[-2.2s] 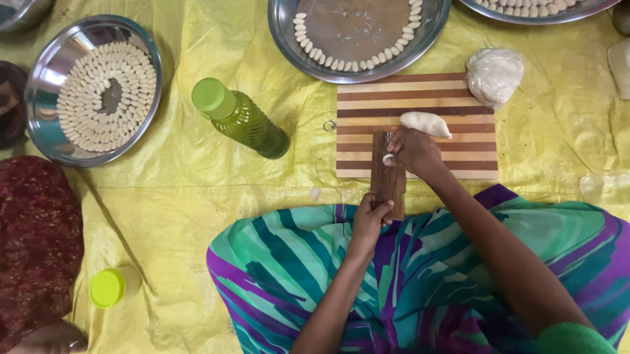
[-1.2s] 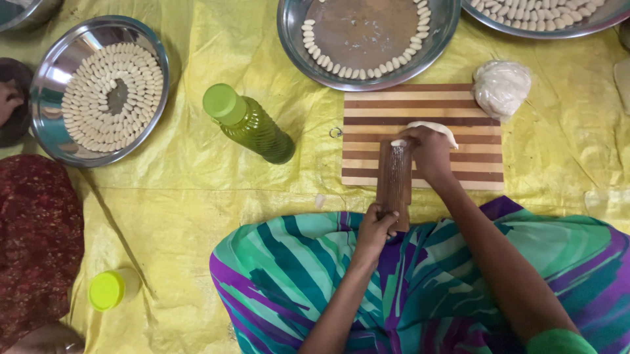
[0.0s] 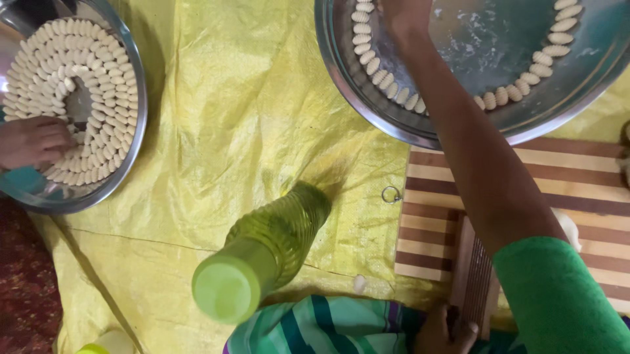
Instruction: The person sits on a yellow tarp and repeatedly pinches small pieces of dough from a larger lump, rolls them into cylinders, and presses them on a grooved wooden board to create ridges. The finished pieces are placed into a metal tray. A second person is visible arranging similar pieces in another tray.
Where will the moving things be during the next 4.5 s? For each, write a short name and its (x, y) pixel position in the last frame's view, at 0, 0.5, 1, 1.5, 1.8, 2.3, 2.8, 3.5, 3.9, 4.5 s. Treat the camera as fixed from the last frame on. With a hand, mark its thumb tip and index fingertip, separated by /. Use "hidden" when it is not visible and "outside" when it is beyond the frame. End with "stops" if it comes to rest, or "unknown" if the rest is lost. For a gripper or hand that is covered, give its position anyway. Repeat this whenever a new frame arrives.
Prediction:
grooved wooden board: (474, 275) (472, 264) (452, 242) (442, 247) (438, 249) (442, 253) (445, 260) (491, 330) stops
elongated lump of dough: (568, 230) (568, 230) (568, 230) (542, 214) (536, 210) (549, 224) (556, 226) stops
small dough piece: (404, 51) (371, 23) stops
left hand: (472, 326)/(452, 306) (465, 303)/(453, 293) (435, 278)/(429, 270) (442, 286)/(427, 269) (444, 289)/(428, 270) (447, 293)/(425, 269) (440, 298)/(402, 271) (457, 348)/(465, 299) (387, 328)/(450, 286) (383, 342)/(453, 298)

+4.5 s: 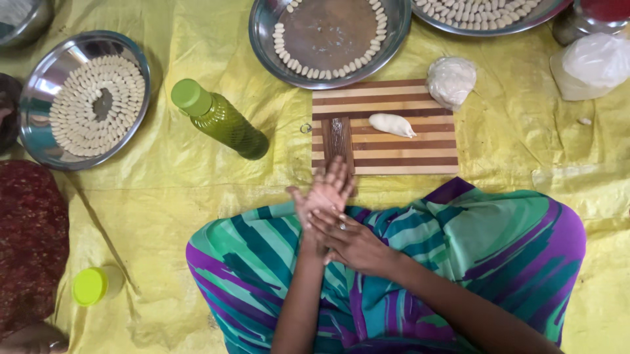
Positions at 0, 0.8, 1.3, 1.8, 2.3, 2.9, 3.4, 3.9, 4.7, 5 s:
grooved wooden board: (338, 153) (338, 153) (338, 153) (341, 152) (357, 166) (357, 166) (359, 167) (357, 165) (354, 149) (354, 149)
small dough piece: hidden (326, 201) (349, 184) (368, 170) (354, 154) (352, 128) (351, 122) (357, 114) (293, 5) (291, 13)
left hand: (289, 183)/(331, 157) (284, 182)/(328, 158) (297, 181)/(331, 158) (352, 185)/(344, 183) (365, 197)/(360, 195) (366, 198)/(360, 196) (366, 199)/(360, 196) (365, 194)/(352, 188) (320, 129)/(321, 122) (320, 127)/(322, 123)
right hand: (329, 248)/(324, 226) (334, 232)/(326, 208) (335, 235)/(331, 221) (371, 179)/(370, 175) (356, 165)/(360, 158) (363, 134)/(364, 129) (368, 138)/(363, 130) (373, 129)/(374, 123) (316, 31)/(313, 26) (312, 35)/(310, 31)

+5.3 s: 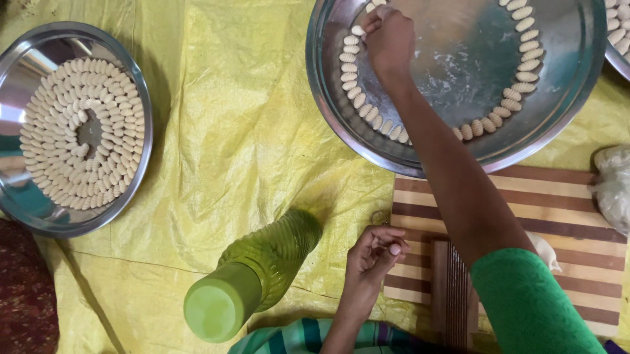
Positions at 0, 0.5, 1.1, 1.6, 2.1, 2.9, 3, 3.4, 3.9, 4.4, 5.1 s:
elongated lump of dough: (542, 250) (542, 250) (542, 250) (521, 255) (510, 247) (547, 262) stops
small dough piece: hidden hidden hidden hidden (574, 269) hidden hidden hidden hidden hidden (536, 287)
left hand: (401, 248)/(402, 235) (401, 249)/(403, 234) (424, 259)/(424, 240) (582, 319)/(558, 253) (549, 294)/(531, 252) (486, 342)/(503, 270) (456, 339)/(505, 270) (456, 325)/(488, 264) (450, 314)/(493, 254) (478, 325)/(486, 264) (445, 322)/(435, 309)
right hand: (373, 31)/(367, 26) (370, 32)/(362, 15) (610, 275)/(618, 258) (555, 281)/(558, 263) (582, 280)/(572, 279) outside/(515, 338) outside outside/(476, 335) outside outside/(517, 318) (547, 282)/(535, 281)

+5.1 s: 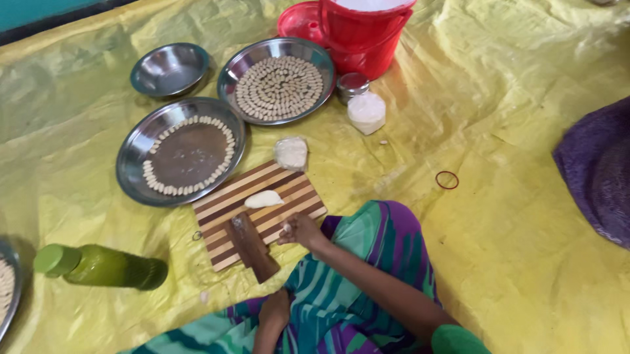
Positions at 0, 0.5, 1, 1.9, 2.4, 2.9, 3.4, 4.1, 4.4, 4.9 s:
elongated lump of dough: (264, 200) (264, 200) (264, 200) (272, 209) (275, 211) (271, 213) (321, 188) (307, 195) (293, 199) (293, 199)
small dough piece: (286, 227) (304, 227) (272, 265) (271, 260) (270, 264) (267, 264) (267, 263) (264, 262) (263, 261) (267, 266)
left hand: (288, 297)/(285, 296) (265, 285)/(254, 290) (272, 263)/(273, 255) (267, 265)/(268, 255) (266, 269)/(268, 259) (262, 268)/(266, 261) (262, 266)/(266, 259) (260, 265)/(263, 258) stops
right hand: (288, 221)/(284, 224) (307, 225)/(302, 225) (273, 263)/(271, 258) (290, 213)/(294, 206) (290, 215)/(294, 206) (292, 206)/(289, 200) (329, 196)/(327, 193) (316, 200)/(323, 185) (311, 205)/(319, 184) (269, 272)/(263, 261)

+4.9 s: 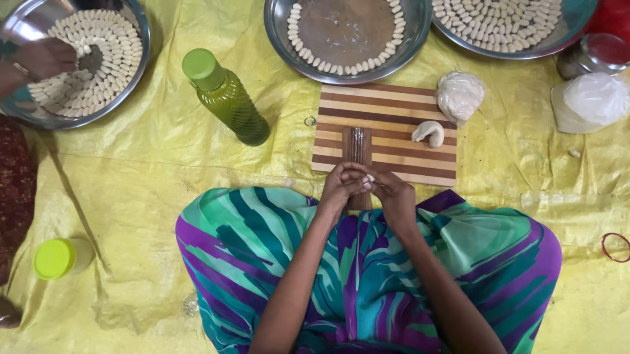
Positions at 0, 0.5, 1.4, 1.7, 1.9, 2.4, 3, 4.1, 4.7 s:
grooved wooden board: (357, 159) (357, 159) (356, 168) (358, 165) (359, 165) (365, 170) (366, 170) (376, 175) (377, 172)
small dough piece: (369, 179) (398, 170) (401, 166) (400, 165) (398, 169) (398, 165) (397, 164) (379, 169) (380, 158)
left hand: (364, 178)/(363, 168) (347, 175)/(343, 169) (357, 188)/(351, 186) (367, 185)/(364, 182) (367, 181)/(362, 176) (372, 187)/(369, 182) (374, 187)/(367, 183) (381, 195)/(377, 188) (381, 192)/(374, 185)
right hand: (371, 186)/(370, 172) (396, 166)/(394, 164) (397, 166)/(396, 162) (398, 168)/(397, 161) (395, 168)/(399, 163) (397, 164)/(397, 163) (396, 163)/(396, 163) (374, 172)/(379, 163) (391, 144)/(394, 142)

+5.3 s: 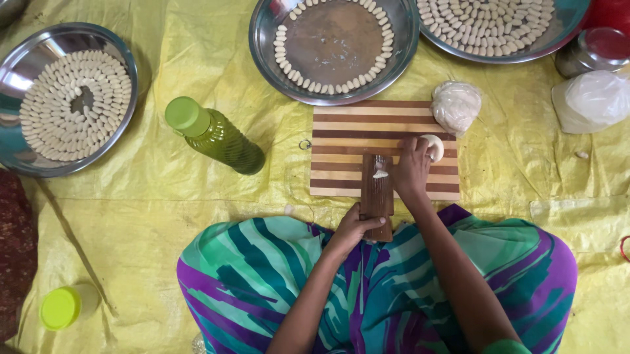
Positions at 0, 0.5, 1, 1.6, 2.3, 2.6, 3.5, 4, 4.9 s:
small dough piece: (380, 174) (375, 171) hidden hidden (389, 191) (408, 182) (420, 182) stops
right hand: (379, 167)/(404, 143) (372, 171)/(395, 153) (362, 181)/(371, 157) (363, 161)/(384, 136) (398, 192)/(391, 184) (411, 186)/(410, 179) (416, 181)/(416, 177) stops

